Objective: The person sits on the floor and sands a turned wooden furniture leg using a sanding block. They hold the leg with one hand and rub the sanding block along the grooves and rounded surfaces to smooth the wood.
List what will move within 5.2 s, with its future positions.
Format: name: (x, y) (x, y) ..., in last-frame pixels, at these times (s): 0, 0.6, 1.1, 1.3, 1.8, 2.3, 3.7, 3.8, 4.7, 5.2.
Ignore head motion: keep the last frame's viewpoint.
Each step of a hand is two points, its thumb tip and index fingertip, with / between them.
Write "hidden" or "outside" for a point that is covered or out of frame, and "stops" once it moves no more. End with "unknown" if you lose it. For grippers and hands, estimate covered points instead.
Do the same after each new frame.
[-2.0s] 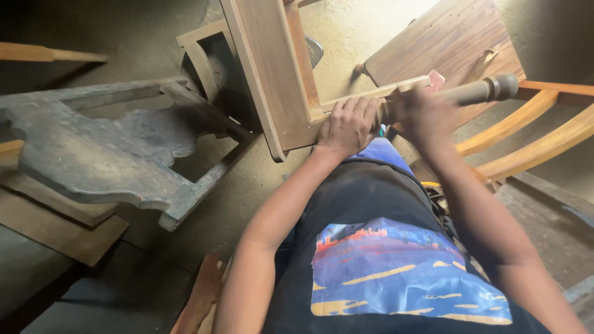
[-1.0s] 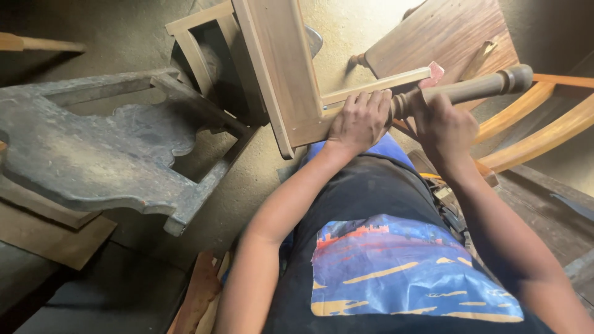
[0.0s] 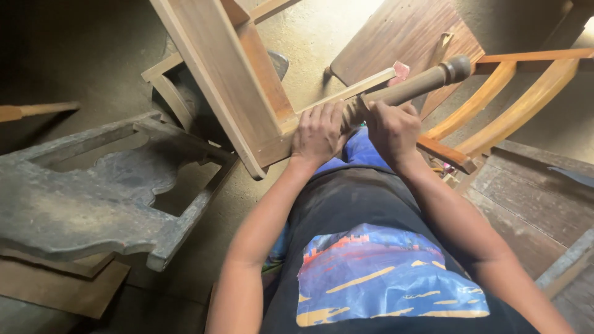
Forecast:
folded reddish-brown sandpaper: (366, 106) (471, 80) (491, 90) (497, 80) (482, 71) (420, 87) (424, 92) (457, 74) (427, 81) (463, 62)
left hand: (350, 131)/(340, 101) (421, 106)/(419, 72) (394, 113)/(386, 83) (449, 106)/(452, 72) (481, 92)/(492, 75) (432, 107)/(437, 101) (435, 113)/(441, 106) (459, 96)/(472, 89) (437, 107)/(442, 96) (457, 77)/(479, 68)
right hand: (370, 103)/(374, 118) (469, 69)/(486, 79) (491, 87)/(495, 93) (496, 84)/(504, 86) (502, 94)/(520, 80) (593, 13)/(495, 18) (579, 24)/(489, 20) (576, 23)/(487, 21) (565, 22)/(485, 21) (560, 26)/(481, 23)

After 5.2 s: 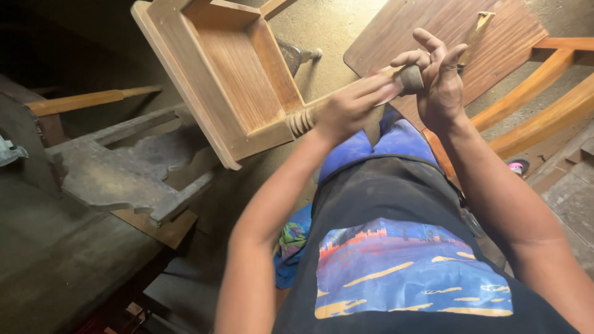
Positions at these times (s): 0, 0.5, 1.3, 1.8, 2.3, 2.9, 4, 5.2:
folded reddish-brown sandpaper: (382, 82) (357, 87) (319, 111) (250, 133) (352, 132) (300, 117) (299, 116) (406, 102)
left hand: (378, 96)/(397, 89) (354, 106)/(375, 97) (319, 136)/(331, 125) (247, 141)/(246, 133) (299, 137)/(300, 130) unknown
right hand: (466, 50)/(416, 34) (462, 48)/(412, 35) (459, 50)/(411, 34) (435, 84)/(441, 57) (355, 137)/(357, 131) (295, 108)/(311, 123) (297, 114)/(306, 123) (399, 101)/(407, 100)

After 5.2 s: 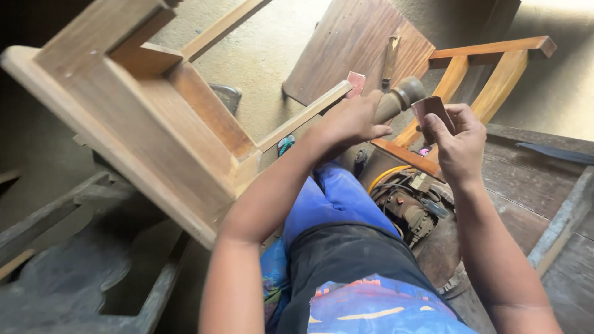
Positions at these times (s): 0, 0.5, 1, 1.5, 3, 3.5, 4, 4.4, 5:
folded reddish-brown sandpaper: (432, 114) (421, 119) (402, 96) (399, 103) (410, 105) (410, 106) (411, 110) (431, 118) (410, 110)
left hand: (391, 132)/(379, 108) (385, 125)/(375, 101) (384, 125)/(373, 106) (383, 130)/(371, 107) (384, 125)/(373, 105) (382, 129)/(370, 110) stops
right hand: (424, 114)/(430, 113) (412, 127)/(421, 116) (402, 105)/(402, 91) (406, 103)/(399, 97) (400, 126)/(403, 107) (405, 115)/(396, 99) (407, 113)/(397, 101) (419, 127)/(418, 111) (407, 116)/(404, 100)

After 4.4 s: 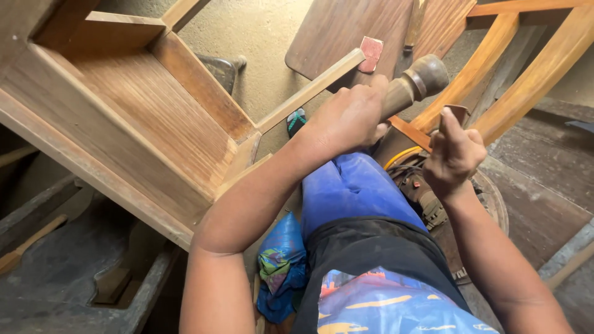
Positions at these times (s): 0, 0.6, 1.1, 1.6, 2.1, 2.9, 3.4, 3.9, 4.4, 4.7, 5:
folded reddish-brown sandpaper: (455, 115) (427, 105) (431, 104) (419, 77) (427, 106) (422, 77) (430, 111) (410, 62) (440, 111) (419, 75) (436, 105)
left hand: (387, 127)/(373, 100) (389, 131)/(373, 103) (389, 130)/(374, 100) (389, 128)/(377, 101) (391, 121)/(380, 98) (392, 120)/(382, 95) (386, 123)/(375, 99) (380, 125)/(373, 97) (379, 119)/(373, 96) (376, 116)/(372, 96) (370, 108)/(375, 99)
right hand: (438, 126)/(439, 105) (423, 113)/(419, 92) (424, 108)/(418, 91) (431, 112)/(430, 88) (420, 121)/(417, 105) (435, 94)/(440, 75) (440, 120)/(449, 101) (417, 86)/(406, 71) (430, 124)/(421, 104) (417, 96)/(403, 70) (439, 117)/(420, 103)

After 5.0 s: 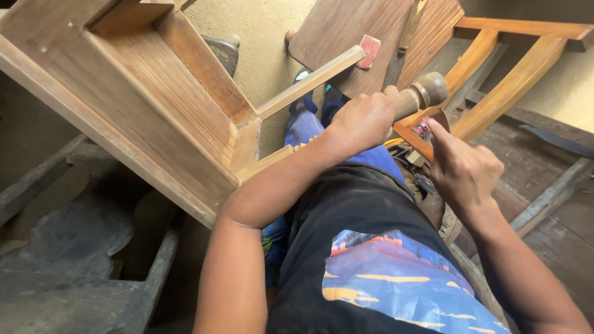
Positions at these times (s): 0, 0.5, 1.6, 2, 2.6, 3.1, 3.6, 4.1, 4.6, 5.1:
folded reddish-brown sandpaper: (438, 122) (432, 97) (426, 106) (448, 128) (432, 117) (425, 109) (437, 104) (449, 149) (446, 179) (479, 124)
left hand: (380, 116)/(385, 108) (381, 117)/(385, 107) (384, 124)/(384, 109) (380, 119)/(385, 109) (388, 129)/(386, 111) (382, 119)/(394, 106) (394, 128)/(387, 110) (432, 174)/(426, 168) (452, 189)/(434, 190) (437, 124)/(408, 122)
right hand: (439, 131)/(427, 119) (437, 119)/(426, 102) (432, 119)/(415, 107) (448, 140)/(439, 125) (422, 132)/(419, 114) (427, 123)/(417, 105) (434, 129)/(430, 113) (451, 164)/(440, 151) (443, 182)/(444, 166) (471, 121)/(485, 123)

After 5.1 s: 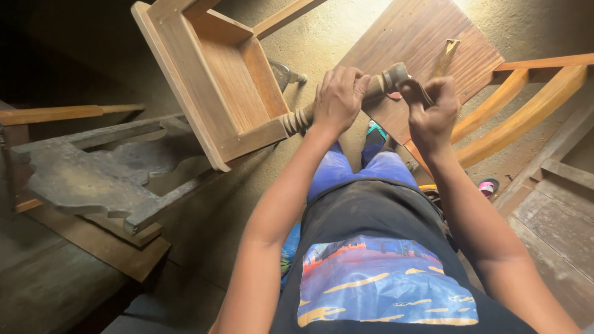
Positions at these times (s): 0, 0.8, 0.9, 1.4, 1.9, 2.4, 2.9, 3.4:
folded reddish-brown sandpaper: (415, 91) (386, 78) (386, 88) (383, 85) (395, 91) (386, 83) (390, 85) (383, 67)
left hand: (370, 81)/(358, 87) (363, 77)/(354, 98) (362, 74)/(353, 97) (357, 77)/(350, 96) (357, 78)/(349, 98) (355, 79)/(352, 92) (357, 79)/(350, 96) (357, 80)/(350, 97)
right hand: (405, 86)/(422, 92) (382, 69)/(391, 82) (381, 73)/(391, 86) (381, 68)/(388, 88) (390, 79)/(399, 96) (378, 66)/(394, 87) (387, 76)/(400, 96) (378, 60)/(388, 75)

